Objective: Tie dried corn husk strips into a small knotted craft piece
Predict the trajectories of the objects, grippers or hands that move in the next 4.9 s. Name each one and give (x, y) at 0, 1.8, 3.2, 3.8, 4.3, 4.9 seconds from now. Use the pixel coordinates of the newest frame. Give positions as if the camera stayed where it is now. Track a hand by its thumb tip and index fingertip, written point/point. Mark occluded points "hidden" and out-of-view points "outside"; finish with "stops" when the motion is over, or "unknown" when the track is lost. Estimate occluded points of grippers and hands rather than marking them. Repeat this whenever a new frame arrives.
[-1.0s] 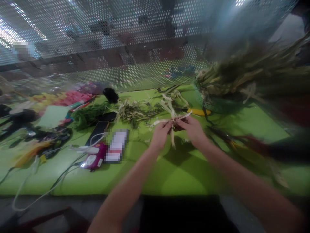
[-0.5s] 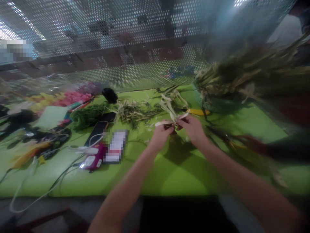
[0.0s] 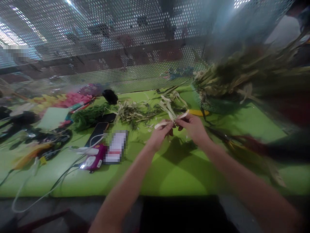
knotted corn husk strips: (174, 122) (174, 122) (170, 123) stops
left hand: (173, 124)/(173, 126) (175, 125)/(172, 129) (169, 123)/(166, 125) (168, 122)/(166, 127) (168, 121)/(164, 128) (171, 121)/(168, 127)
right hand: (174, 120)/(177, 121) (175, 119)/(178, 123) (173, 127)/(171, 127) (171, 131)/(170, 129) (174, 127)/(168, 126) (171, 129)/(168, 129)

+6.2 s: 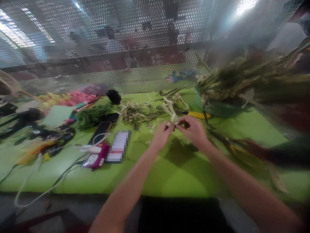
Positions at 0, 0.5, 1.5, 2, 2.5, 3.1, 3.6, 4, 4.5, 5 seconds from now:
knotted corn husk strips: (174, 123) (172, 126) (174, 123) (173, 127) (172, 127) stops
left hand: (175, 125)/(173, 129) (170, 125)/(168, 129) (175, 126)/(176, 131) (176, 130)/(176, 133) (176, 132)/(175, 134) (177, 135)/(176, 138) (178, 135)/(176, 137) (178, 136)/(179, 135) stops
right hand: (178, 126)/(179, 125) (177, 130)/(175, 129) (178, 123)/(179, 114) (174, 128)/(175, 127) (174, 129)/(175, 128) (179, 130)/(177, 132) (180, 131)/(179, 133) (178, 131)/(177, 133) (177, 131)/(175, 130) (176, 131)/(173, 128)

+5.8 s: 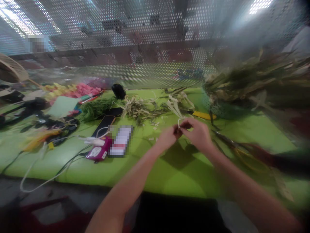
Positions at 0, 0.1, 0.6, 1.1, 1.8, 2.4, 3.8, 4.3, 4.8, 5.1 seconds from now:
knotted corn husk strips: (179, 126) (179, 125) (178, 122) (179, 123) (184, 129) (178, 120) (180, 122) (180, 123) (181, 126) (184, 127)
left hand: (181, 132)/(182, 132) (184, 132)/(183, 132) (177, 122)/(179, 128) (177, 123)/(179, 129) (184, 130)/(187, 139) (175, 121)/(177, 126) (179, 122)/(180, 128) (180, 123)/(181, 124) (185, 131)/(184, 131) (188, 135)/(188, 137)
right hand: (182, 129)/(180, 127) (183, 127)/(181, 126) (185, 121)/(186, 120) (189, 121)/(190, 124) (187, 120)/(189, 121) (177, 126)/(181, 129) (189, 116)/(189, 119) (181, 125)/(184, 124) (183, 124)/(183, 123) (184, 122)/(185, 123)

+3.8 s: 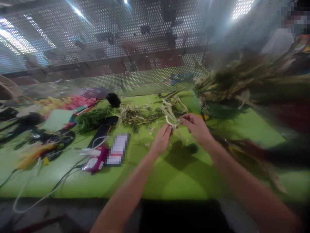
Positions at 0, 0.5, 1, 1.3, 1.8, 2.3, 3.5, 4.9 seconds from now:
left hand: (172, 126)/(173, 131) (172, 126)/(174, 127) (179, 134)/(179, 134) (182, 137)/(182, 139) (173, 126)/(175, 126) (171, 129)/(174, 132) (174, 129)/(172, 127) (168, 125)/(168, 127)
right hand: (181, 119)/(181, 122) (174, 128)/(177, 126) (176, 127)/(176, 126) (177, 125)/(178, 126) (177, 128)/(177, 123) (177, 127)/(176, 123) (175, 125)/(176, 126) (173, 131)/(175, 134)

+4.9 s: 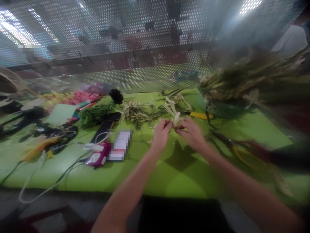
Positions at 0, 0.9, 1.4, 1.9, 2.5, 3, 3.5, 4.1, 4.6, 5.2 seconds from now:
knotted corn husk strips: (176, 122) (179, 123) (180, 121) (177, 122) (177, 123) (180, 125) (180, 128) (177, 126) (178, 125) (177, 130)
left hand: (172, 123)/(172, 126) (177, 124)/(176, 127) (177, 124)/(175, 126) (178, 125)/(177, 124) (177, 125)/(176, 126) (180, 127)/(180, 127) (179, 130)/(179, 130) (175, 125)/(176, 128) (178, 126)/(177, 127) (179, 127)/(173, 124)
right hand: (177, 129)/(179, 132) (179, 124)/(183, 127) (181, 122)/(184, 125) (180, 125)/(180, 126) (179, 124)/(180, 123) (180, 123)/(182, 124) (181, 123)/(181, 124) (182, 122)/(181, 122) (181, 123)/(183, 124) (178, 125)/(180, 127)

